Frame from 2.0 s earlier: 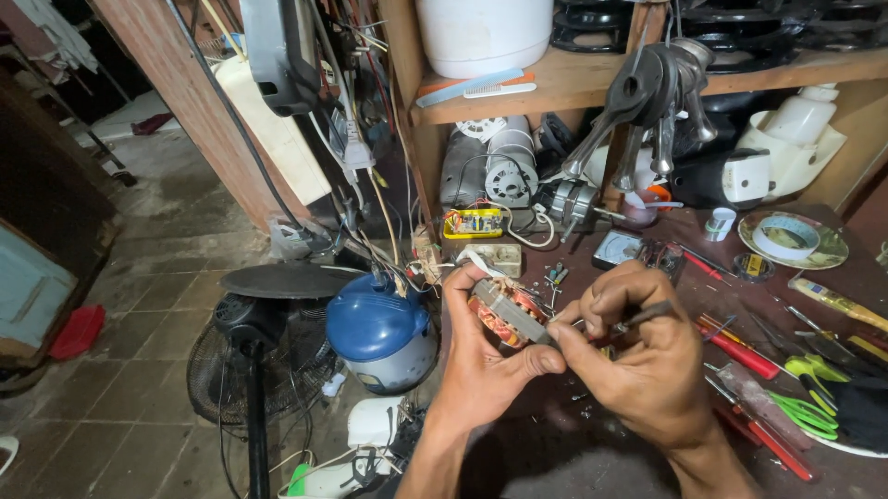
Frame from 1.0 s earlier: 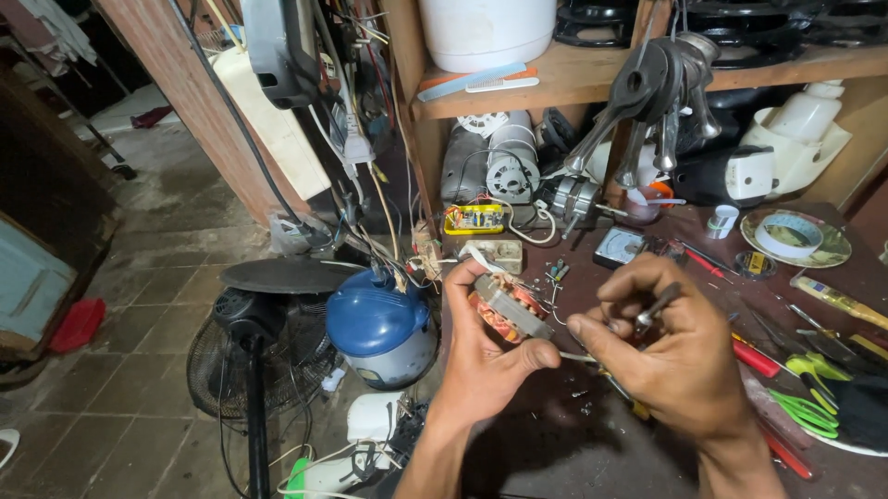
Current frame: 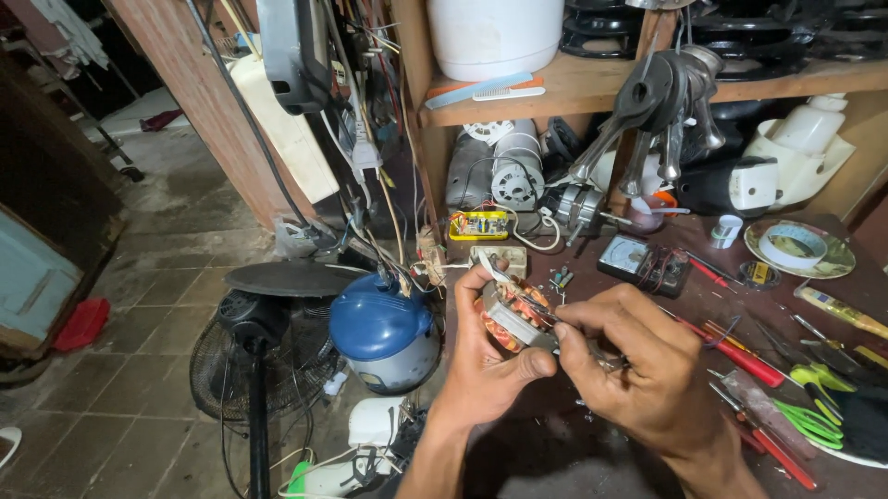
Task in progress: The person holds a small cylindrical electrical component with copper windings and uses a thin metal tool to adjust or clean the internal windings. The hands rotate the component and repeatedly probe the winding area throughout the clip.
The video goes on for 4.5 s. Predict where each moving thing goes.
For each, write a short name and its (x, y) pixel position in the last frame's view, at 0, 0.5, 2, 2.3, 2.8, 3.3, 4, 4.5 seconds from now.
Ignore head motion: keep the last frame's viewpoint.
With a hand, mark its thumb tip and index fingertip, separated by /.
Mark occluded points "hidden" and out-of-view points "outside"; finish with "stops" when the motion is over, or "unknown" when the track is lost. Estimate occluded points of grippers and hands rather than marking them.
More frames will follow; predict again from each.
thin metal tool: (583, 337) (587, 343) (588, 338) (589, 334) (588, 329) (600, 342) (605, 342) (603, 357)
left hand: (548, 367)/(503, 267) (555, 366)/(501, 274) (561, 372)/(491, 269) (562, 364)/(492, 270) (552, 357)/(491, 273) (557, 362)/(500, 273) (578, 373)/(501, 279) (573, 378)/(503, 276)
right hand: (568, 328)/(562, 316) (570, 326)/(567, 321) (563, 327)/(566, 334) (563, 324)/(564, 322) (565, 321)/(563, 312) (570, 336)/(574, 325) stops

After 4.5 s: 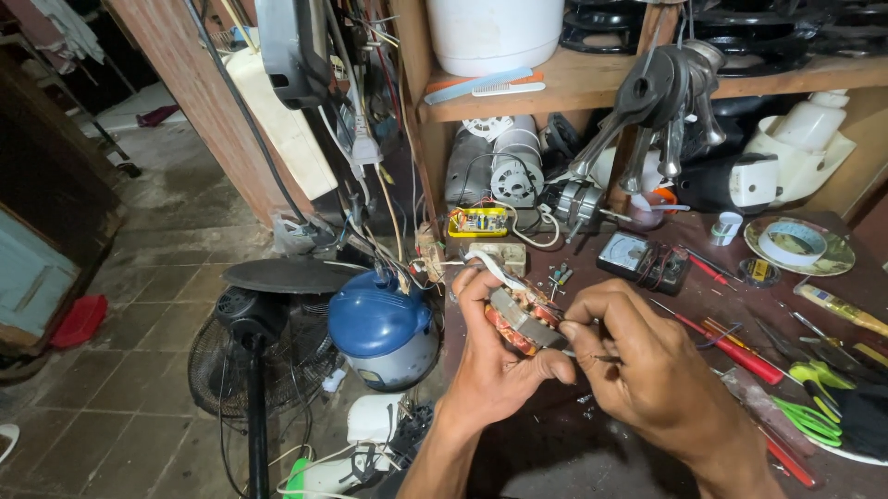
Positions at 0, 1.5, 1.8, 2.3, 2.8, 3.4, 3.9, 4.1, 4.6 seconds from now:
motor stator with copper windings: (523, 320) (525, 319) (526, 319) (514, 323) (514, 327) stops
thin metal tool: (604, 355) (597, 347) (611, 365) (597, 372) (596, 379) (585, 396) (582, 366) (577, 372) hidden
left hand: (573, 376)/(503, 273) (560, 379)/(503, 271) (536, 376)/(510, 273) (512, 379)/(505, 278) (514, 390)/(507, 281) (523, 392)/(511, 281) (525, 397)/(516, 279) (517, 390)/(504, 279) (520, 390)/(509, 286)
right hand: (578, 330)/(578, 328) (570, 340)/(567, 332) (558, 355)/(572, 339) (555, 365)/(555, 357) (548, 363)/(551, 351) (550, 385)/(541, 368) (577, 392)/(576, 341) (563, 374)/(542, 352) (550, 380)/(533, 359)

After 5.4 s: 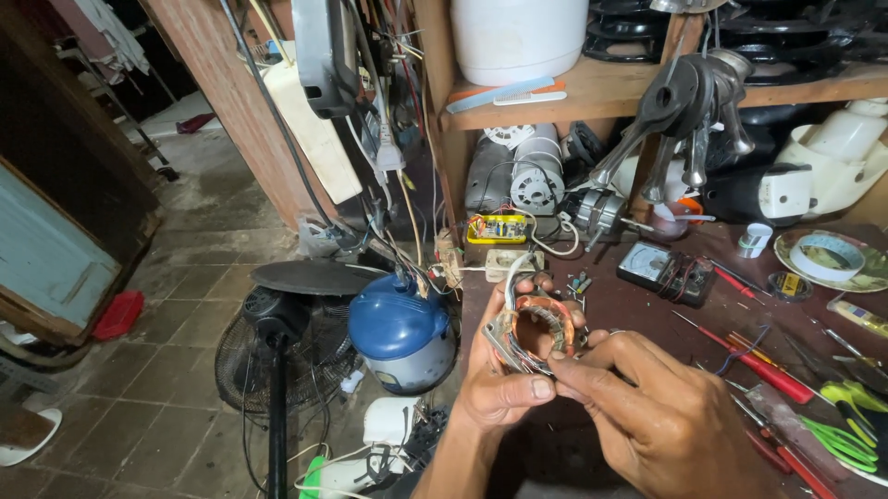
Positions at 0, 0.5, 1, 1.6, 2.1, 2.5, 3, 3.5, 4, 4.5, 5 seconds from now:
motor stator with copper windings: (534, 334) (521, 326) (521, 327) (518, 335) (530, 351) (531, 345) (540, 344) (540, 340) (541, 338) (540, 332) (551, 327)
thin metal tool: hidden hidden hidden (598, 392) (598, 429) (599, 413) (602, 413) (599, 406) (601, 398) (607, 380) (631, 362)
left hand: (548, 388)/(533, 292) (533, 377)/(520, 283) (536, 381)/(521, 284) (529, 393)/(516, 294) (528, 412)/(531, 315) (534, 405)/(533, 309) (547, 405)/(547, 299) (556, 399)/(545, 295) (566, 396)/(541, 297) (565, 387)/(541, 280) (548, 375)/(552, 279)
right hand: (580, 373)/(551, 362) (565, 356)/(541, 349) (561, 369)/(536, 333) (582, 397)/(556, 348) (561, 402)/(528, 371) (550, 395)/(537, 362) (554, 388)/(548, 374) (568, 373)/(562, 375) (574, 370)/(580, 377) (586, 360)/(584, 350) (595, 336)/(599, 322)

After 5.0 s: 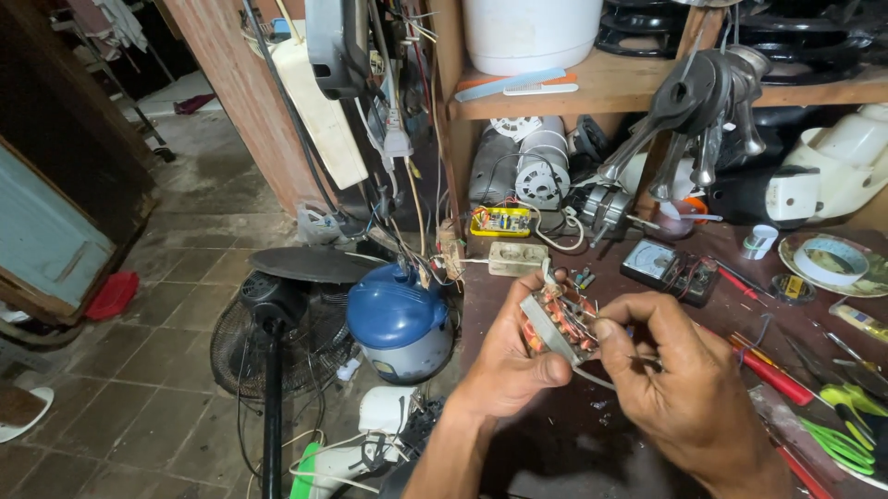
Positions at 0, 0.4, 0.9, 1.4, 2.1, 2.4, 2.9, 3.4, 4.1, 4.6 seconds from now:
motor stator with copper windings: (561, 323) (567, 330) (555, 327) (533, 355) (538, 365) (540, 364) (532, 353) (512, 326) (540, 349) (539, 356)
thin metal tool: (641, 360) (647, 363) (624, 384) (548, 467) (547, 473) (555, 469) (559, 457) (616, 376) (621, 371) (615, 385)
left hand: (558, 370)/(562, 274) (536, 353)/(576, 286) (531, 349)/(569, 293) (481, 361)/(545, 324) (485, 370)/(548, 330) (484, 374)/(545, 333) (482, 359)/(542, 320) (459, 319)/(523, 291) (491, 347)/(551, 312) (491, 353)/(553, 321)
right hand: (605, 333)/(609, 319) (605, 325)/(612, 309) (564, 351)/(585, 357) (496, 376)/(531, 414) (481, 374)/(534, 427) (480, 376)/(540, 429) (496, 370)/(534, 402) (575, 347)/(601, 338) (606, 372)/(613, 347) (586, 377)/(597, 362)

